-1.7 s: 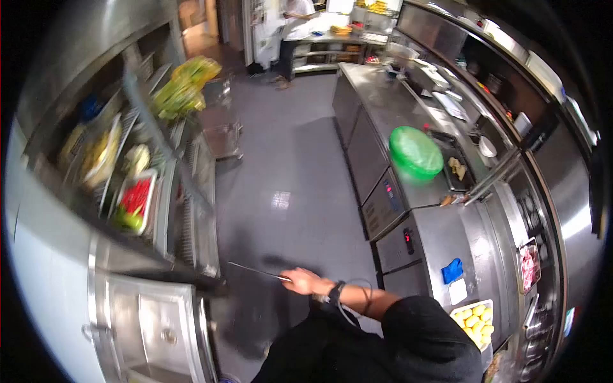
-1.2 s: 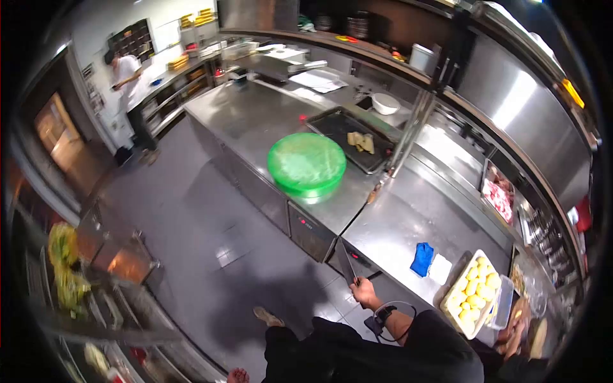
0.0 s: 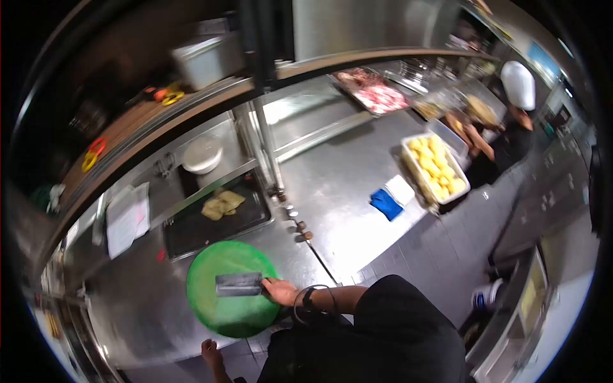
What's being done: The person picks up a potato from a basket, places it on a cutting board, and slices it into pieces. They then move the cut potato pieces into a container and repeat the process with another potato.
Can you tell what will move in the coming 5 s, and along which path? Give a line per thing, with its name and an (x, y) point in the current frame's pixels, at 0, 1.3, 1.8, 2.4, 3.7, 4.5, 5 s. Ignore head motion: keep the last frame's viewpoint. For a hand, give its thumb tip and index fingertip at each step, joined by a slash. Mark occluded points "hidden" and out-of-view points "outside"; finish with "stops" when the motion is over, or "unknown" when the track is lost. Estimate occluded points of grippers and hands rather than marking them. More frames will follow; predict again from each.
steel cleaver: (239, 284) (302, 288) (351, 258) (412, 203) (410, 179) (410, 191) (396, 206)
round green cutting board: (234, 288) (287, 303) (333, 282) (357, 243) (378, 213) stops
peeled potato: hidden hidden hidden hidden (422, 163) (393, 206) (387, 213)
left hand: (212, 341)/(209, 338) (244, 305)/(234, 301) (295, 299)/(284, 297) (336, 263)/(323, 264) (428, 167)/(417, 159) (401, 207)/(385, 202) (391, 219)/(384, 212)
right hand: (268, 293)/(264, 283) (330, 308)/(338, 292) (377, 272)/(379, 259) (437, 224)/(436, 219) (432, 202)/(429, 204) (427, 200)/(426, 200) (419, 215)/(419, 211)

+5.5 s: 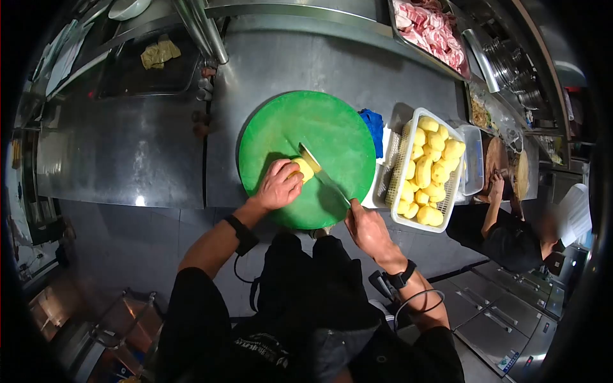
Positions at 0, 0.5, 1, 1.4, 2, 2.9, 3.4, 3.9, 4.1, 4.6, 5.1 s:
steel cleaver: (323, 173) (314, 178) (322, 183) (330, 174) (315, 183) (329, 174) (344, 167) (349, 187) (351, 192) (366, 202) (368, 192)
peeled potato: (301, 169) (303, 169) (302, 170) (302, 172) (303, 173) (321, 174) (317, 187) (320, 191) (322, 193) (322, 193) (309, 190)
peeled potato half: hidden hidden hidden hidden hidden hidden hidden (348, 174) (338, 172) (328, 163) (315, 158)
left hand: (300, 182)/(301, 176) (300, 183)/(300, 177) (298, 183)/(300, 178) (295, 185)/(298, 179) (297, 184)/(300, 179) (319, 183)/(321, 172) (319, 193)/(324, 177) (340, 178)/(341, 161) (335, 182)/(340, 165) (328, 171)/(329, 157) (305, 179)/(309, 162)
right hand: (348, 216)/(353, 210) (346, 224)/(348, 217) (350, 222)/(353, 215) (357, 221)/(360, 213) (348, 225)/(350, 218) (345, 208)/(348, 200) (356, 200)/(359, 193) (364, 213)/(359, 198) (360, 215)/(355, 197) (385, 231)/(381, 222) (383, 231)/(383, 219)

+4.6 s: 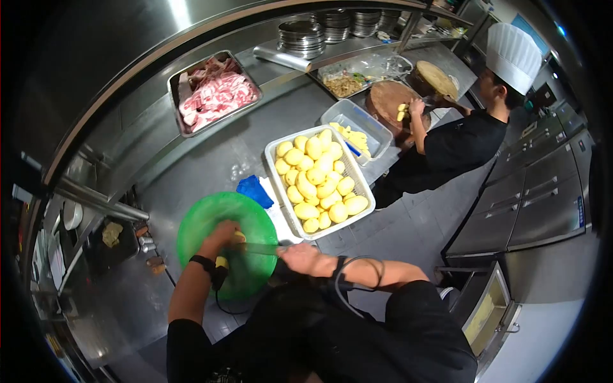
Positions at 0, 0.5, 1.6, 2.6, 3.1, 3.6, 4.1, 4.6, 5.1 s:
steel cleaver: (255, 249) (252, 241) (218, 270) (227, 270) (226, 273) (239, 252) (236, 261) (226, 263) (223, 262)
peeled potato: (221, 261) (214, 267) (204, 273) stops
peeled potato half: (239, 237) (223, 242) stops
left hand: (240, 243)/(237, 232) (222, 260)/(214, 248) (217, 274)/(214, 271) (210, 261)/(209, 261) (230, 253)/(226, 262) (216, 263)/(208, 262) (225, 279)/(219, 265) (224, 276)/(212, 266) (219, 273)/(218, 271)
right hand: (288, 257)/(284, 253) (284, 259)/(279, 250) (250, 285)/(246, 277) (249, 274)/(244, 268) (246, 280)/(240, 271) (266, 270)/(261, 258) (266, 277)/(261, 267) (257, 277)/(252, 268) (252, 276)/(251, 269)

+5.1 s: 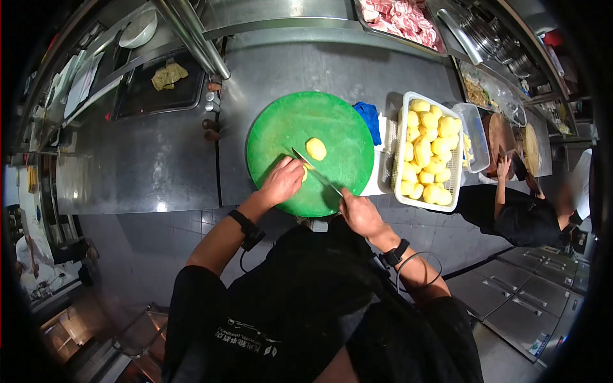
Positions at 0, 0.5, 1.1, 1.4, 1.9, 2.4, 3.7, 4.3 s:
steel cleaver: (315, 171) (309, 169) (307, 170) (305, 173) (304, 174) (301, 172) (304, 165) (307, 164)
right hand: (341, 204)/(343, 196) (333, 202)/(334, 193) (330, 204)/(332, 195) (328, 206)/(330, 196) (325, 206)/(328, 194) (325, 205)/(326, 196) (328, 193)/(327, 182) (331, 196)/(333, 188)

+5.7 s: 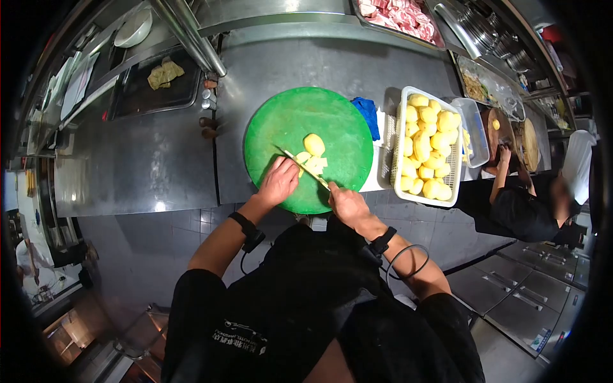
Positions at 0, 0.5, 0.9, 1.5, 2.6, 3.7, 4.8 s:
steel cleaver: (303, 167) (300, 164) (295, 161) (295, 162) (305, 180) (301, 188) (327, 148)
peeled potato: (300, 169) (299, 169) (299, 170) (299, 169) (307, 166) (307, 166) (328, 151)
left hand: (296, 175)/(297, 172) (296, 176)/(297, 172) (295, 176)/(296, 173) (296, 177)/(296, 174) (291, 182)/(292, 174) (316, 149)/(321, 134) (308, 169)/(303, 147)
right hand: (332, 199)/(333, 191) (326, 195)/(328, 188) (321, 194)/(323, 187) (326, 196)/(327, 186) (320, 197)/(320, 190) (326, 203)/(322, 195) (353, 180)/(358, 162)

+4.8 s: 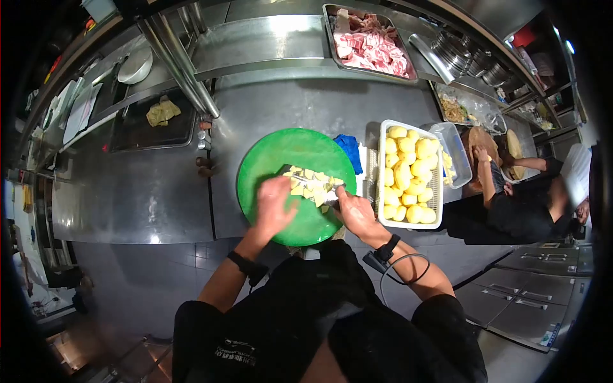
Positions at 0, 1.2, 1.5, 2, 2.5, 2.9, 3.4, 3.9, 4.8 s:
steel cleaver: (312, 184) (355, 186) (354, 184) (357, 191) (333, 191) (304, 204) (301, 203) (295, 212) (297, 214)
peeled potato half: hidden (270, 200) (270, 200) (270, 200) (272, 195) (280, 209) (283, 204) (283, 203) (289, 209)
left hand: (295, 203)/(290, 184) (338, 205)/(343, 176) (348, 216)/(359, 189) (330, 205)/(335, 180) (280, 204)/(281, 187) (285, 219)/(276, 197) (281, 212)/(281, 207) (282, 212)/(282, 208) (289, 210)/(289, 207)
right hand: (337, 211)/(340, 195) (380, 201)/(380, 196) (379, 201)/(379, 196) (386, 207)/(387, 200) (355, 220)/(357, 222) (323, 230)/(326, 223) (326, 232)/(329, 227) (319, 243)/(323, 238) (307, 232)/(307, 223)

